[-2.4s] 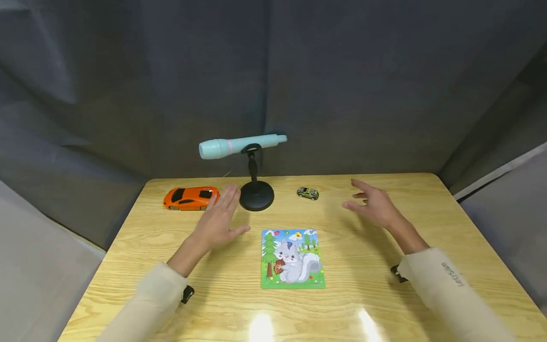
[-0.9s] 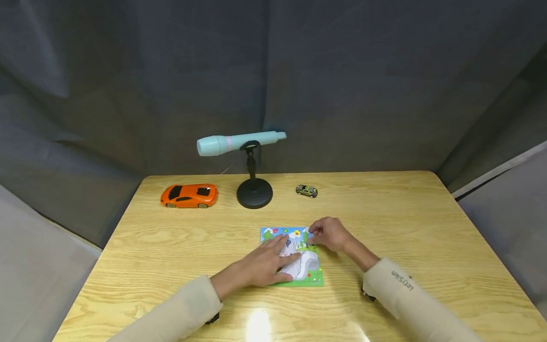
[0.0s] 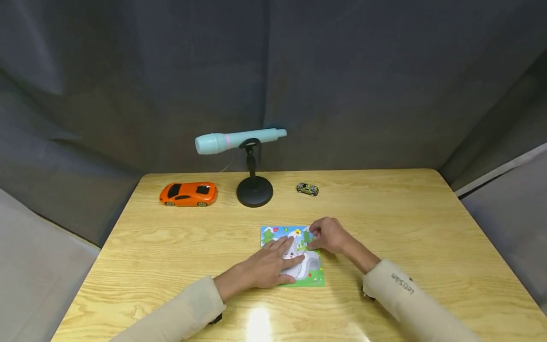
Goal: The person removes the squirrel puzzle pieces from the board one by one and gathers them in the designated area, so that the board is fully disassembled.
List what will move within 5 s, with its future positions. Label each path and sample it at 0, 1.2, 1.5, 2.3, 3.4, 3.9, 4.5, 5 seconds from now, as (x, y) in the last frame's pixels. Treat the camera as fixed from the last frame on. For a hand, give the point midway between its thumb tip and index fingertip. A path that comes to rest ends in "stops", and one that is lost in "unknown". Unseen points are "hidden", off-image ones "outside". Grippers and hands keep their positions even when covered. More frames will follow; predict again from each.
puzzle piece with trees and yellow flower: (306, 237) (307, 237) (305, 236) (305, 237) (349, 226) (369, 227) (384, 230) (384, 231)
right hand: (316, 238) (316, 239) (316, 238) (317, 229) (360, 218) (379, 220) (393, 221) (393, 222)

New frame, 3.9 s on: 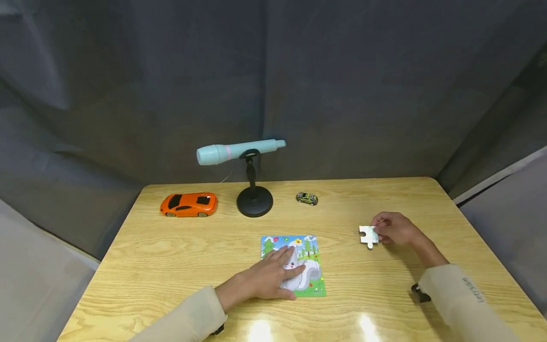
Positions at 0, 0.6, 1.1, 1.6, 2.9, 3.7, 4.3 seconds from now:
puzzle piece with trees and yellow flower: (368, 235) (383, 238) stops
right hand: (378, 227) (392, 229) (393, 229) (368, 224) (308, 245) (305, 246) (302, 240)

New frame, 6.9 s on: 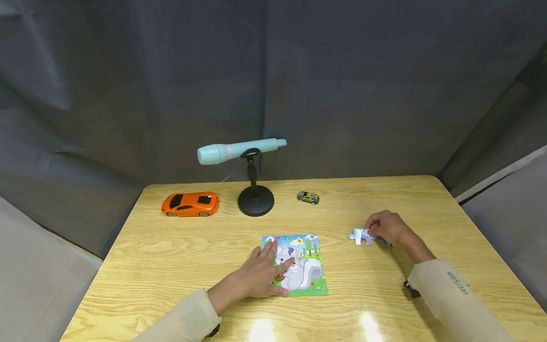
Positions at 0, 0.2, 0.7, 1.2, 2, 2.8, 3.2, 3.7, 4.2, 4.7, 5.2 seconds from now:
puzzle piece with green pine tree: (269, 244) (269, 244) (269, 244) (269, 244) (269, 244) (269, 244) (271, 247) (272, 245) (275, 244) (307, 235) (346, 237)
right hand: (372, 229) (371, 230) (363, 227) (330, 226) (293, 241) (289, 243) (288, 241) (287, 238) (290, 234) (319, 225) (358, 229)

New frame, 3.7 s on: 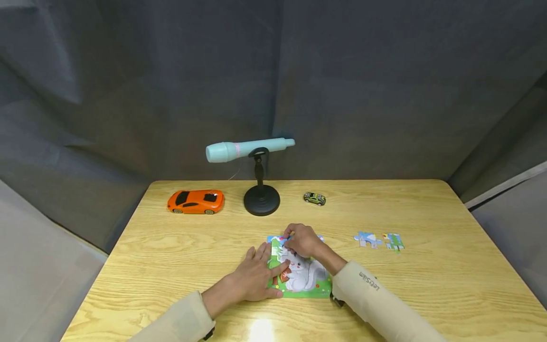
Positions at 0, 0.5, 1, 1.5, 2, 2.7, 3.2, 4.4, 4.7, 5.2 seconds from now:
puzzle piece with green pine tree: (279, 246) (282, 244) (315, 236) (355, 240) (390, 255) (403, 265) (382, 254) (342, 236) stops
right hand: (292, 239) (296, 234) (326, 227) (365, 232) (400, 243) (411, 254) (391, 244) (352, 228) (352, 230) (339, 233)

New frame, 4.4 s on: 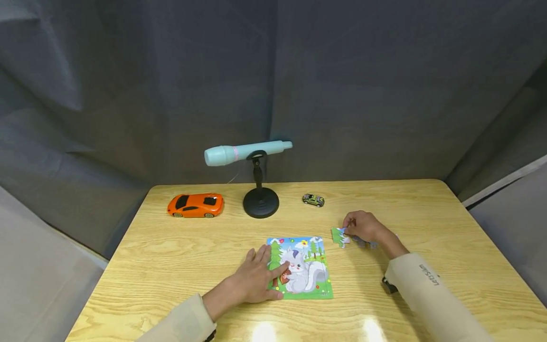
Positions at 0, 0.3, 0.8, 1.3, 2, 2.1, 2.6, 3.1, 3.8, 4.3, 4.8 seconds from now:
puzzle piece with squirrel tail: (317, 267) (317, 267) (317, 267) (317, 267) (317, 267) (317, 267) (315, 265) (315, 264) (313, 259) (352, 253) (392, 259)
right hand: (350, 228) (351, 230) (338, 234) (325, 249) (321, 260) (321, 261) (320, 263) (320, 253) (321, 247) (358, 240) (395, 247)

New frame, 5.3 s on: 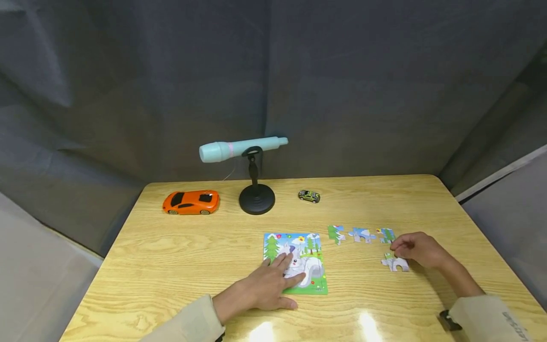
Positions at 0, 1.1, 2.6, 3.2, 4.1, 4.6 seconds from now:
puzzle piece with squirrel face: (295, 261) (295, 261) (295, 261) (293, 260) (293, 257) (322, 252)
right hand: (399, 248) (344, 235) (300, 251) (300, 248) (300, 244) (331, 237)

